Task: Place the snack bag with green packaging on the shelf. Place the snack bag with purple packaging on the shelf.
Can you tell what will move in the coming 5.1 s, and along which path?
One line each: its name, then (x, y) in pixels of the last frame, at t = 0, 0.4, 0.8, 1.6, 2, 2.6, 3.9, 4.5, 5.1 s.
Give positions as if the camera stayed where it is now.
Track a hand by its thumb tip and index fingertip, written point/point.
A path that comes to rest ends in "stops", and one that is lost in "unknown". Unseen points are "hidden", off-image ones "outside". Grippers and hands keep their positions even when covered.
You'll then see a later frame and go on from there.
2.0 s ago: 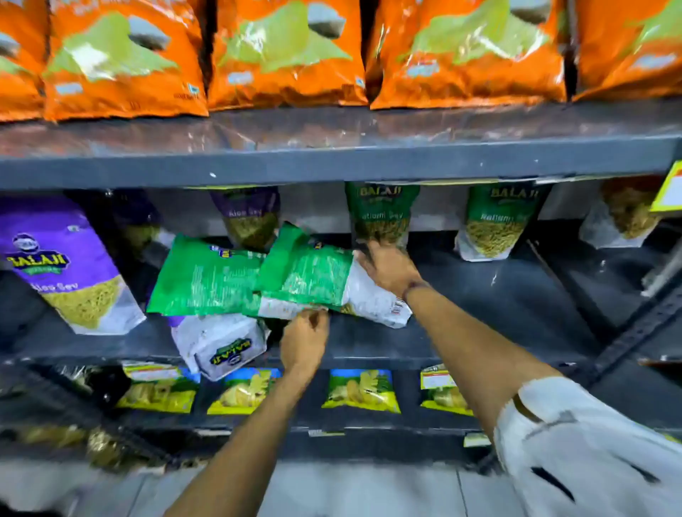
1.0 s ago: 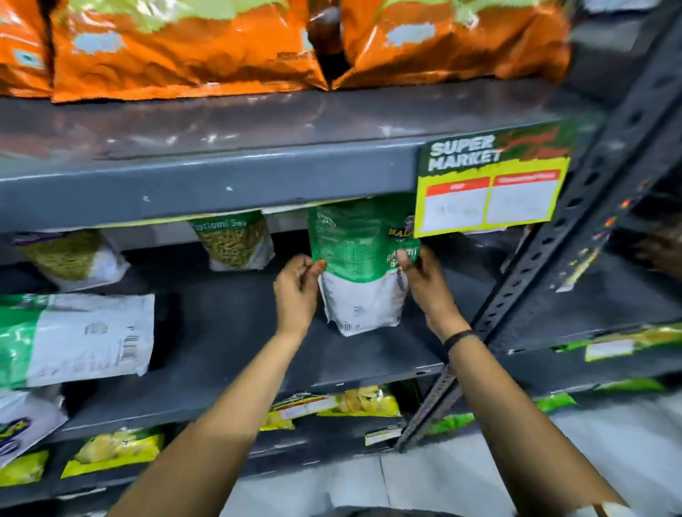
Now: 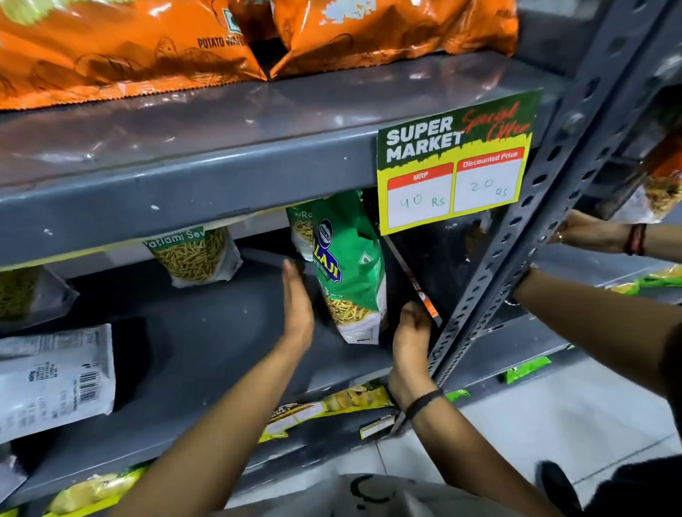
green Balaji Ratlami Sev bag: (351, 272) (346, 258) outside stops
green Balaji Ratlami Sev bag: (48, 382) (48, 382) (48, 382) (31, 367) (180, 308) (197, 304) (174, 303) stops
purple Balaji Aloo Sev bag: (9, 471) (9, 471) (9, 471) (9, 471) (9, 471) (9, 471) (9, 471) outside outside
left hand: (292, 256)/(298, 262) (299, 278)/(311, 275) (221, 346)/(226, 340) (65, 384)/(79, 376) (164, 363)/(153, 323) (109, 327)/(161, 322) (61, 356)/(69, 337) outside outside
right hand: (405, 311)/(402, 301) (395, 270)/(373, 272) (374, 310)/(365, 308) (21, 343)/(49, 334) (181, 322)/(205, 296) (203, 355)/(227, 335) (237, 335)/(229, 337) outside outside

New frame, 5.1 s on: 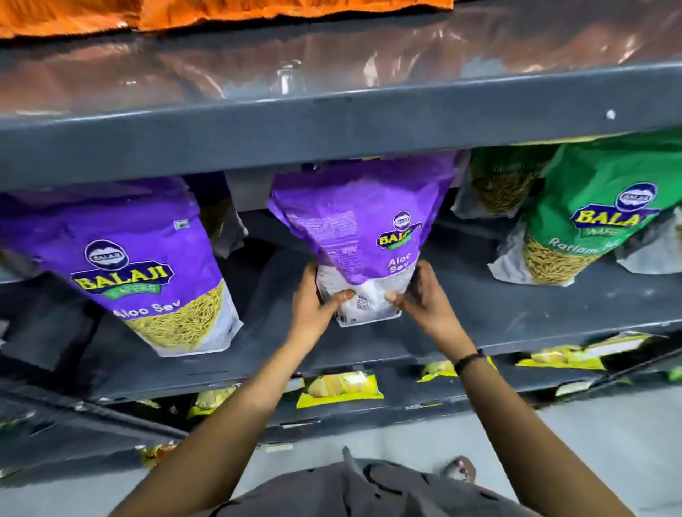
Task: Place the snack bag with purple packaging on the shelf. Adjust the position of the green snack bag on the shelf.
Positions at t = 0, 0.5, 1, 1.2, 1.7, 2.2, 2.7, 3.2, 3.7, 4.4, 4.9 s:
purple Balaji Aloo Sev bag: (362, 235) (365, 237) (380, 247) (381, 243) (364, 234) (364, 234) (364, 234) (364, 234) (366, 229) (361, 252) (361, 252)
left hand: (355, 296)/(331, 261) (316, 268)/(335, 271) (323, 226)/(340, 232) (329, 233)/(356, 233) (310, 302)/(317, 289) (174, 360)/(130, 317) (176, 351)/(150, 311) (242, 371)/(219, 357) (355, 312)/(328, 271) (321, 336)/(310, 332) (519, 252)/(488, 239)
right hand: (385, 297)/(401, 266) (379, 288)/(390, 275) (405, 311)/(392, 305) (408, 301)/(388, 295) (414, 270)/(409, 265) (227, 345)/(250, 296) (200, 336)/(229, 311) (310, 337)/(337, 318) (363, 309)/(390, 269) (447, 297)/(470, 275) (616, 241)/(600, 238)

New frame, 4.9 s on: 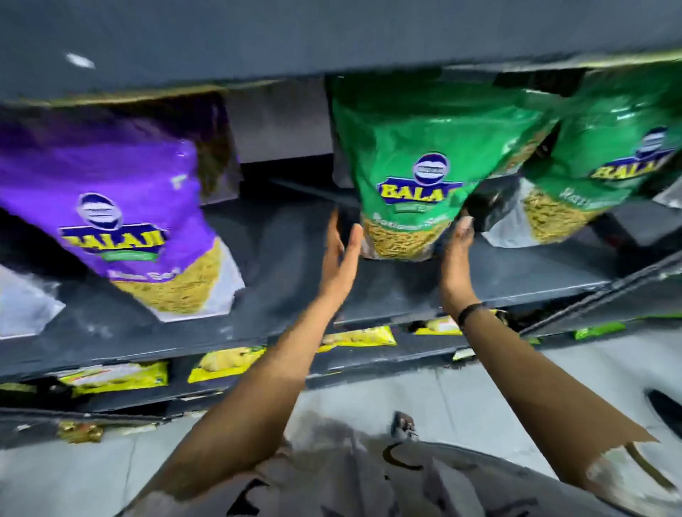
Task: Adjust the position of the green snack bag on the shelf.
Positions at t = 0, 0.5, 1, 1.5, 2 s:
green Balaji Ratlami Sev bag: (597, 171) (597, 171) (597, 171) (587, 159) (614, 176)
green Balaji Ratlami Sev bag: (416, 176) (436, 194) (455, 200) stops
left hand: (358, 227)/(339, 211) (376, 248)/(354, 232) (445, 304)/(431, 285) (526, 185)/(498, 188) (544, 207)/(527, 206)
right hand: (457, 215)/(458, 210) (453, 225)/(439, 212) (538, 244)/(526, 233) (632, 179)/(582, 178) (639, 208)/(602, 200)

